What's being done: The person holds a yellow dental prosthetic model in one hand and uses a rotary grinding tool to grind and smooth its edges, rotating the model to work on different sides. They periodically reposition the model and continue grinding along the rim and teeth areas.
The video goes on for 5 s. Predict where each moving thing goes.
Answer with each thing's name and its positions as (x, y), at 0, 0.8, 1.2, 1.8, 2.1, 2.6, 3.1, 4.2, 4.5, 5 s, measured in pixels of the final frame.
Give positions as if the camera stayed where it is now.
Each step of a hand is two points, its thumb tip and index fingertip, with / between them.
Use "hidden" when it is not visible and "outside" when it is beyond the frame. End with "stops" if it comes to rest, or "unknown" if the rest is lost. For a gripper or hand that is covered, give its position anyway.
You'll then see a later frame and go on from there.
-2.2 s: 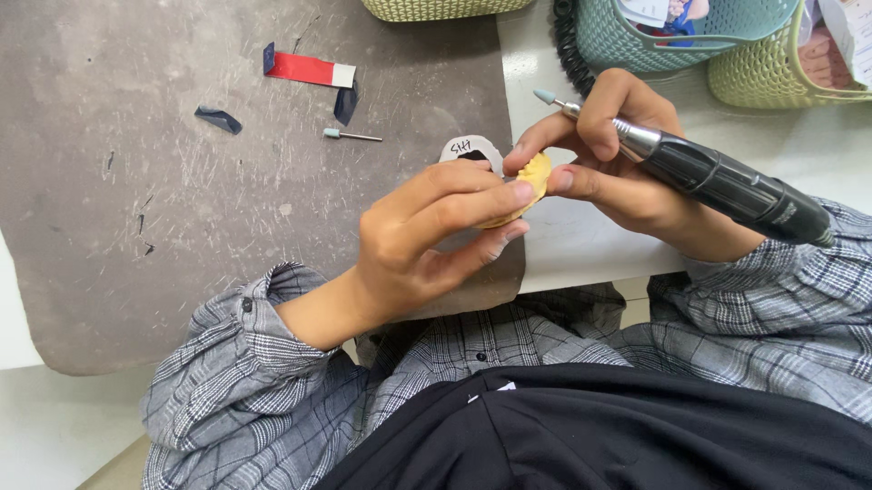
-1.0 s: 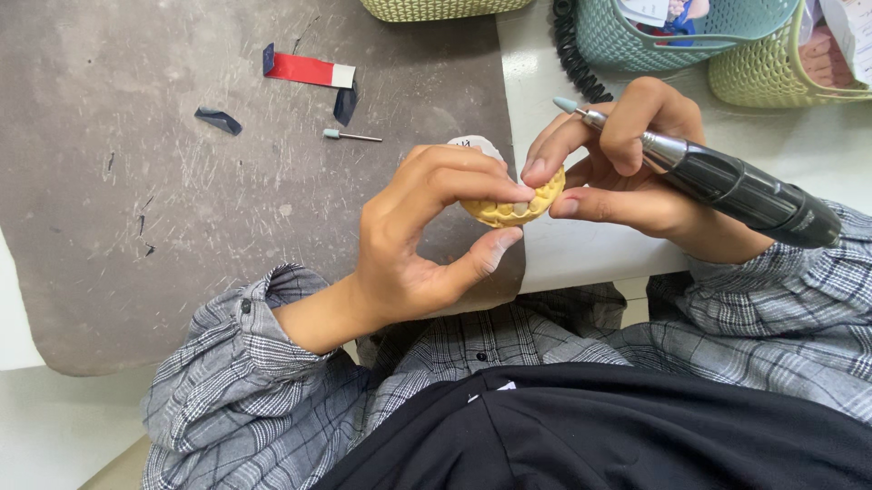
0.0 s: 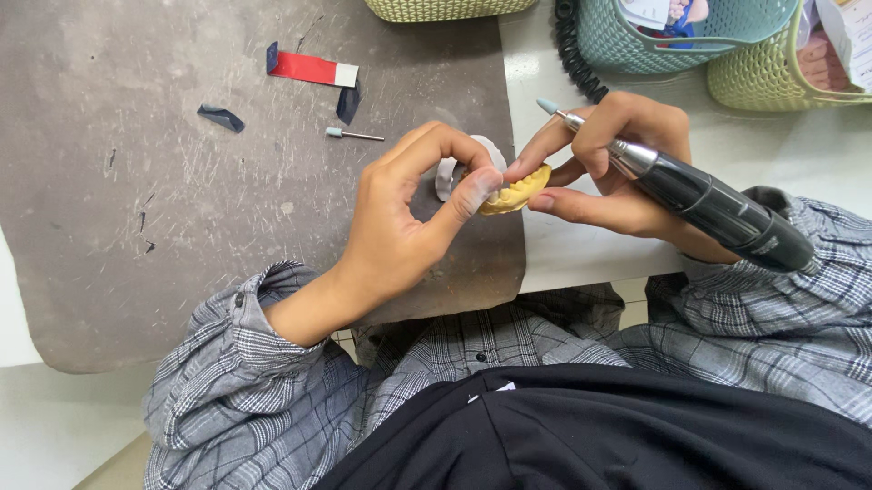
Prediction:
yellow dental model: (515, 193) (515, 191) (518, 190) (515, 194) (516, 193) (512, 200) (514, 196) (507, 202) (508, 201) (506, 210)
black rotary grinding tool: (692, 195) (694, 182) (697, 179) (693, 182) (694, 181) (688, 186) (690, 184) (699, 183) (706, 163) (706, 174)
small white dental crown: hidden hidden hidden hidden hidden hidden hidden (498, 199) (515, 193) (512, 205)
left hand: (487, 179)/(477, 176) (485, 184)/(476, 177) (490, 190)/(484, 181) (481, 181)/(475, 174) (486, 193)/(478, 180) (480, 190)/(468, 183) (485, 193)/(476, 183) (490, 221)/(479, 167) (515, 221)/(503, 168) (505, 232)/(499, 188)
right hand: (540, 196)/(587, 164) (541, 186)/(590, 157) (544, 183)/(593, 154) (541, 187)/(590, 159) (541, 188)/(590, 156) (538, 196)/(587, 165) (541, 192)/(589, 160) (551, 195)/(602, 159) (564, 194)/(614, 155) (561, 199)/(605, 153)

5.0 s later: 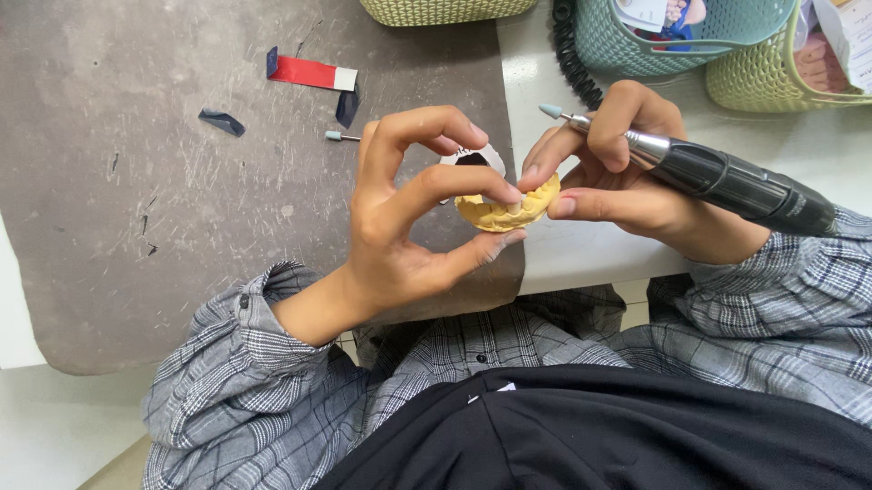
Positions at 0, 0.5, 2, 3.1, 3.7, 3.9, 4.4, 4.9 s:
yellow dental model: (508, 211) (510, 211) (514, 206) (515, 214) (492, 219) (482, 222) (462, 215) (462, 215)
black rotary grinding tool: (708, 174) (709, 173) (708, 171) (700, 164) (694, 174) (678, 209) (679, 218) (668, 231)
small white dental crown: (514, 206) (514, 207) (512, 202) hidden (512, 212) (505, 218) (480, 196) (484, 189)
left hand: (506, 233)/(500, 189) (514, 232)/(506, 188) (513, 234)/(502, 194) (518, 242)/(513, 189) (516, 244)/(498, 197) (513, 241)/(491, 216) (488, 214)/(459, 202) (484, 209)/(450, 200)
right hand: (563, 199)/(606, 154) (561, 198)/(607, 154) (560, 196)/(606, 152) (563, 207)/(599, 155) (547, 198)/(588, 161) (538, 209)/(579, 178) (579, 220)/(579, 195) (582, 231)/(563, 212)

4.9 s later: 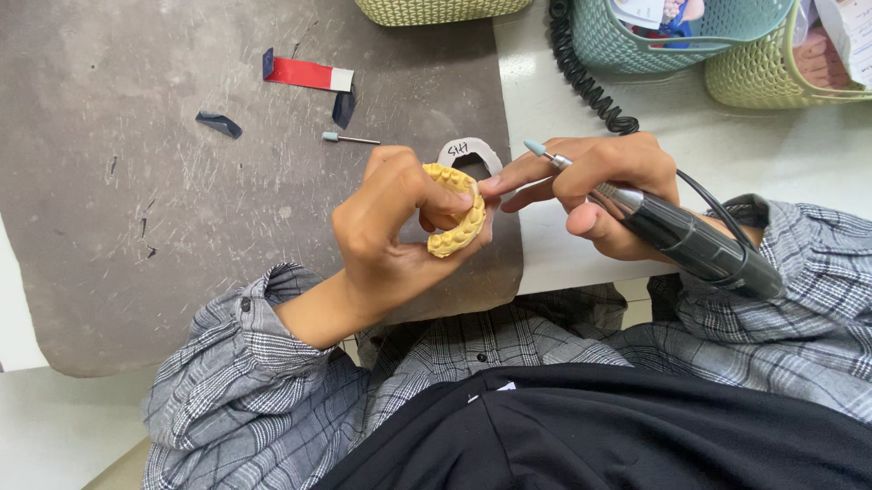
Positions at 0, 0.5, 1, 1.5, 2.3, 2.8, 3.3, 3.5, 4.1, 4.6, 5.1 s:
yellow dental model: (463, 214) (484, 191) (503, 171) (510, 165) (514, 159) (489, 162) (484, 184) (481, 179) (483, 198) (493, 203) (495, 183)
black rotary grinding tool: (670, 227) (668, 198) (689, 192) (692, 188) (690, 191) (684, 182) (673, 208) (706, 215) (716, 224) (714, 218) (689, 217)
small white dental crown: (485, 187) (489, 179) (493, 172) (500, 169) (501, 165) (501, 162) (514, 192) (514, 185) (517, 198) (526, 205) hidden
left hand: (485, 207)/(452, 198) (512, 218)/(483, 184) (500, 207)/(455, 136) (496, 194)/(458, 146) (487, 179)/(475, 140) (493, 196)/(454, 125) (502, 223)/(462, 155) (498, 216)/(455, 155) (499, 228)/(455, 178) (506, 235)/(472, 178) (499, 219)/(492, 145)
right hand: (584, 229)/(565, 210) (536, 191)/(569, 158) (545, 194)/(595, 149) (546, 190)/(597, 146) (548, 194)/(598, 151) (544, 182)/(582, 154) (551, 205)/(566, 178) (590, 186)/(565, 187) (568, 223)/(592, 193) (616, 170)/(589, 175) (540, 203)/(589, 178)

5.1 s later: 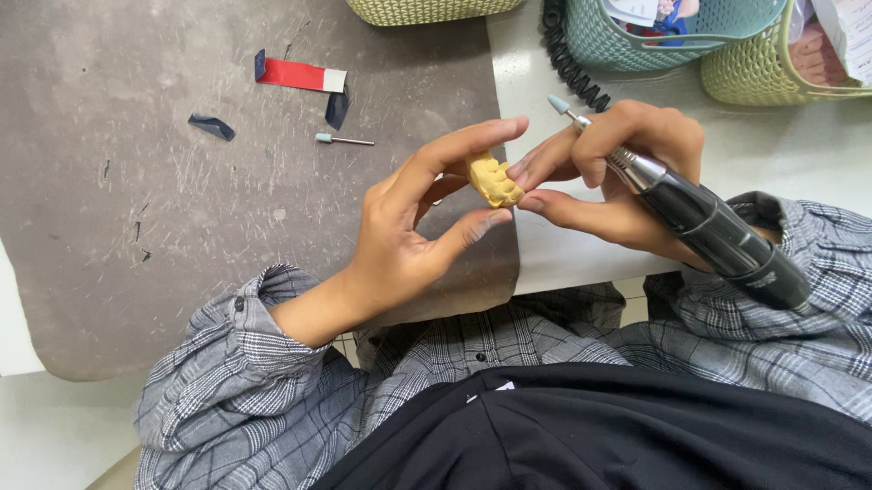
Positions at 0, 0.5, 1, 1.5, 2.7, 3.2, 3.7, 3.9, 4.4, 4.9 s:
yellow dental model: (493, 181) (495, 180) (491, 178) (493, 180) (498, 178) (499, 192) (465, 206) stops
black rotary grinding tool: (688, 212) (682, 214) (681, 203) (674, 203) (693, 181) (694, 175) (685, 187) (677, 196) (716, 240) (696, 240)
small white dental crown: hidden hidden hidden hidden (526, 193) (526, 180) (519, 189) (517, 191) (509, 192) (507, 191)
left hand: (498, 217)/(490, 142) (503, 216)/(491, 128) (498, 213)/(495, 128) (498, 212)/(500, 136) (506, 210)/(506, 124) (488, 220)/(488, 197) (497, 194)/(498, 164) (497, 197)/(502, 174) (503, 196)/(496, 184) (500, 196)/(493, 184)
right hand: (539, 201)/(588, 175) (536, 200)/(587, 175) (535, 196)/(588, 170) (535, 199)/(581, 168) (542, 188)/(594, 150) (541, 177)/(598, 143) (537, 186)/(590, 155) (535, 191)/(591, 160) (595, 202)/(563, 211) (548, 213)/(578, 192)

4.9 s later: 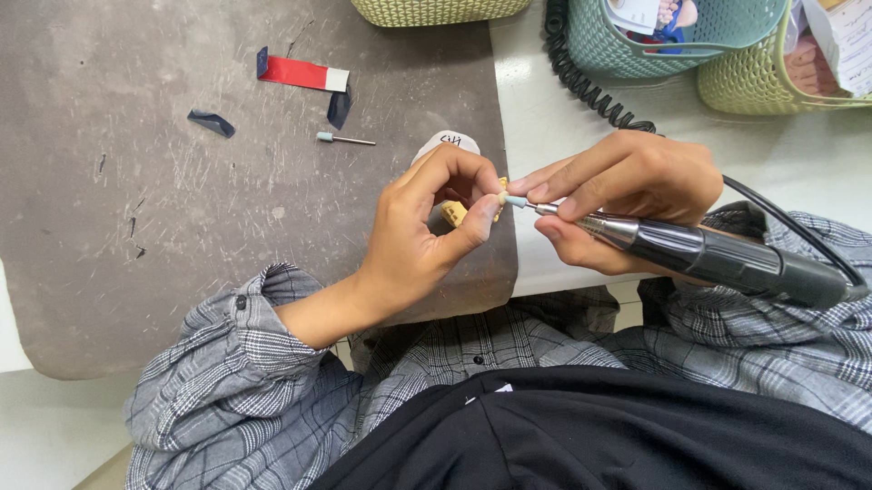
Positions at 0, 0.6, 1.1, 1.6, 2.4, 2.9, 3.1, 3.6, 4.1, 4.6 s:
black rotary grinding tool: (687, 248) (677, 248) (675, 246) (691, 226) (681, 241) (681, 245) (679, 241) (683, 241) (677, 244) (686, 238)

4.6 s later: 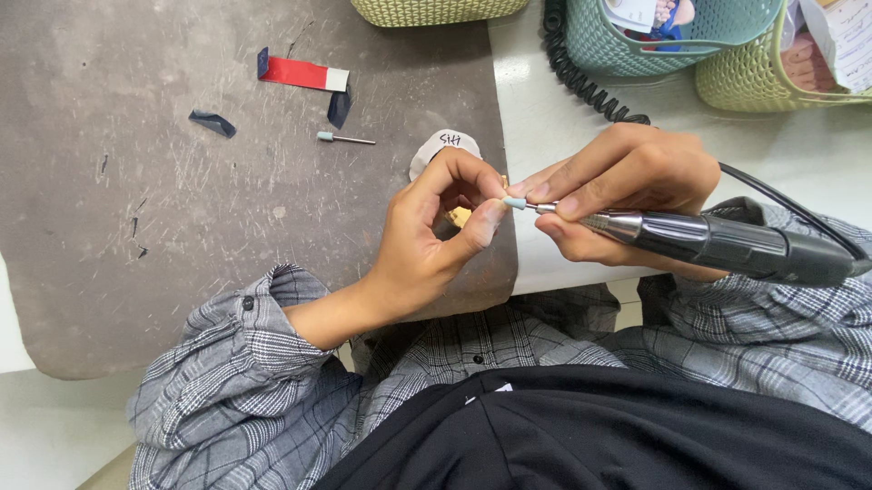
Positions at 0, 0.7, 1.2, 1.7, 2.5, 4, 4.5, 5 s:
black rotary grinding tool: (688, 238) (691, 233) (685, 239) (682, 241) (670, 223) (658, 239) (680, 255) (700, 232)
right hand: (541, 223)/(569, 202) (545, 227)/(570, 205) (538, 217)/(570, 198) (535, 223)/(561, 202) (548, 191)/(564, 171) (533, 216)/(570, 189) (566, 230)/(541, 234) (560, 232)/(592, 200)

